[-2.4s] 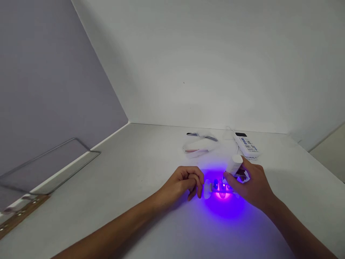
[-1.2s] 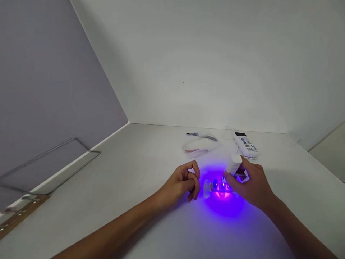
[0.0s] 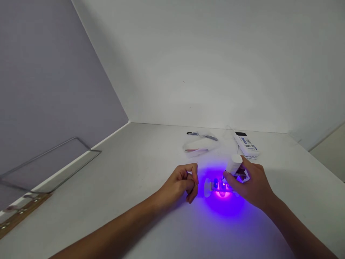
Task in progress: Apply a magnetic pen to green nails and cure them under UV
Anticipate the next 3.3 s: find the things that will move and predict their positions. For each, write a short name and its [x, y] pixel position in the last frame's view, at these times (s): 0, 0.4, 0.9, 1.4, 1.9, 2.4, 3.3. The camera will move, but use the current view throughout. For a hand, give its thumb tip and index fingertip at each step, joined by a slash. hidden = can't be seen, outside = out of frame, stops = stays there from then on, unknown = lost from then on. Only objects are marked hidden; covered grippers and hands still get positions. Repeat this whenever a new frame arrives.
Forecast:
left hand: [190, 190]/[193, 185] [190, 190]/[194, 186] [190, 189]/[194, 186] [192, 188]/[198, 179] [193, 187]/[196, 180] [196, 178]/[196, 178] [198, 175]/[198, 177]

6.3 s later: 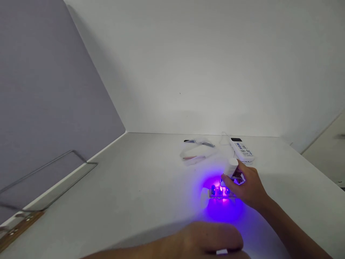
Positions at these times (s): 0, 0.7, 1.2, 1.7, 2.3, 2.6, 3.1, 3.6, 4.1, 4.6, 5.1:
right hand: [224, 174]/[228, 178] [223, 174]/[228, 179] [223, 175]/[228, 178] [222, 178]/[226, 180] [219, 181]/[222, 179] [220, 180]/[229, 186] stops

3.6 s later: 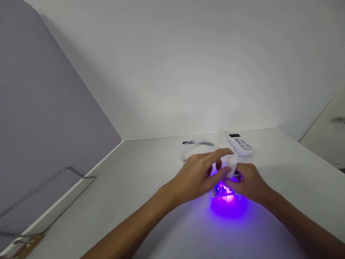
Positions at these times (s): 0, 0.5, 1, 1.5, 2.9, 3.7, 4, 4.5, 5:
left hand: [228, 170]/[233, 157] [227, 167]/[234, 162] stops

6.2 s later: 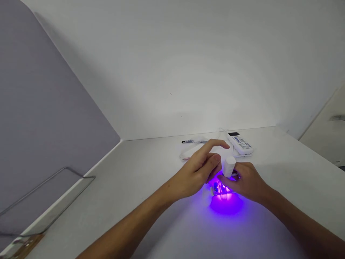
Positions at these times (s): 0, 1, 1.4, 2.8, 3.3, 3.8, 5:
left hand: [220, 157]/[229, 150] [223, 165]/[235, 158] [222, 167]/[234, 160] unknown
right hand: [219, 175]/[232, 180] [219, 177]/[228, 182] [220, 177]/[234, 182] [218, 175]/[232, 181] [218, 175]/[232, 182] [220, 174]/[234, 180] [226, 177]/[230, 180]

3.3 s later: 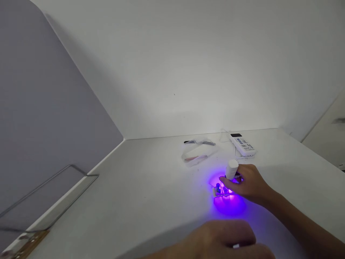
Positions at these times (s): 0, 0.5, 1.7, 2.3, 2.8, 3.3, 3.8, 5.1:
right hand: [221, 177]/[235, 184] [223, 176]/[237, 183] [229, 179]/[233, 182] [227, 178]/[237, 183] stops

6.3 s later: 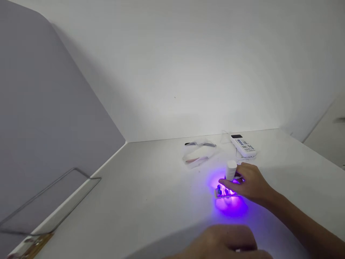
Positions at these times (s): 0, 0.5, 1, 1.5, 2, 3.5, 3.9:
right hand: [220, 179]/[233, 183] [221, 179]/[233, 182] [222, 176]/[235, 182] [226, 178]/[235, 184] [233, 179]/[237, 183] [230, 180]/[237, 184] [228, 179]/[237, 184]

